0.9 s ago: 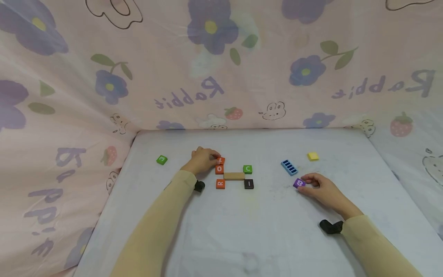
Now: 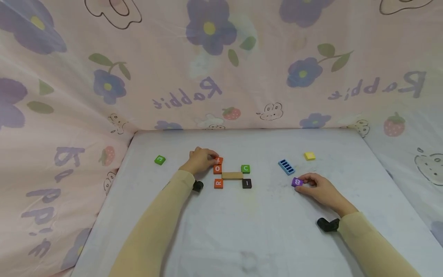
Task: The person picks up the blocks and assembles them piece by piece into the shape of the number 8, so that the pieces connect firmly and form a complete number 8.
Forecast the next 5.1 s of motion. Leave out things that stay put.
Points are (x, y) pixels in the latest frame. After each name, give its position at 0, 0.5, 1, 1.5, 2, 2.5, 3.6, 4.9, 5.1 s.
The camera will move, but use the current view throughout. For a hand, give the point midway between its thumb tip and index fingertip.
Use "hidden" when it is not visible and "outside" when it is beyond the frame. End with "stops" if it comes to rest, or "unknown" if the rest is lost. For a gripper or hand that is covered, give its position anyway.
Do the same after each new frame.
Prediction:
purple letter B block: (297, 182) (285, 173) (256, 156) (246, 155) (243, 157) stops
left hand: (220, 160) (220, 160) (220, 160) (220, 160) (220, 159) (220, 159) (221, 160) (208, 154) (201, 157)
right hand: (301, 185) (287, 175) (258, 159) (248, 156) (247, 155) stops

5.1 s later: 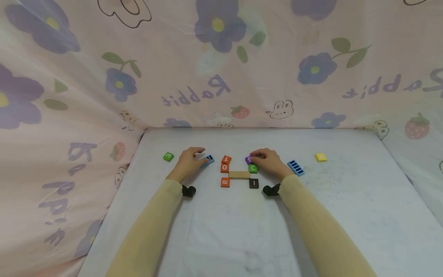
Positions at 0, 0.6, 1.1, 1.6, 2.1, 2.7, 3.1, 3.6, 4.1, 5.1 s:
blue striped rectangular block: (207, 160) (206, 160) (205, 160) (206, 160) (205, 160) (205, 157) (227, 148) (237, 149) (237, 152) (239, 154)
left hand: (208, 155) (205, 163) (204, 164) (204, 164) (204, 163) (204, 159) (225, 150) (236, 151) (237, 153) (239, 154)

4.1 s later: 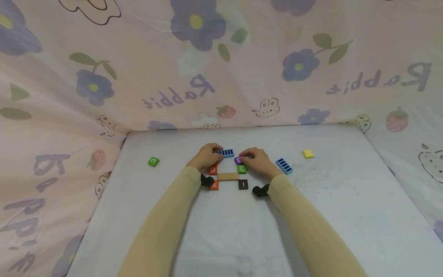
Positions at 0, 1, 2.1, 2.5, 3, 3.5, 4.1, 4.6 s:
left hand: (225, 154) (226, 155) (226, 154) (226, 154) (215, 155) (209, 175) (213, 188) (213, 188)
right hand: (242, 157) (242, 158) (242, 158) (242, 158) (242, 157) (248, 162) (279, 160) (313, 150)

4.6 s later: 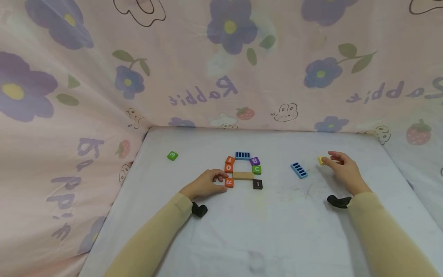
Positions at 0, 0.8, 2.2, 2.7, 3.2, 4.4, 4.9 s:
yellow square block: (322, 160) (322, 161) (323, 164) (305, 161) (272, 181) (259, 195) (257, 194)
right hand: (330, 156) (328, 160) (327, 165) (310, 164) (276, 184) (263, 199) (262, 199)

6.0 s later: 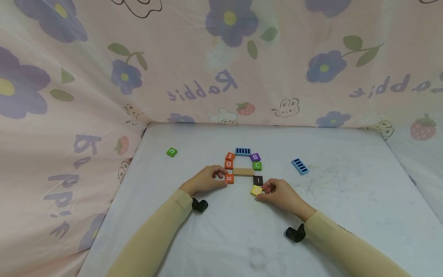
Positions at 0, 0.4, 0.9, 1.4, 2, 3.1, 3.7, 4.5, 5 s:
green number 3 block: (172, 152) (172, 152) (172, 152) (171, 152) (172, 152) (173, 152) (201, 161) (229, 191) (230, 190)
left hand: (229, 180) (218, 170) (182, 147) (172, 153) (172, 155) (172, 155) (200, 164) (229, 194) (229, 195)

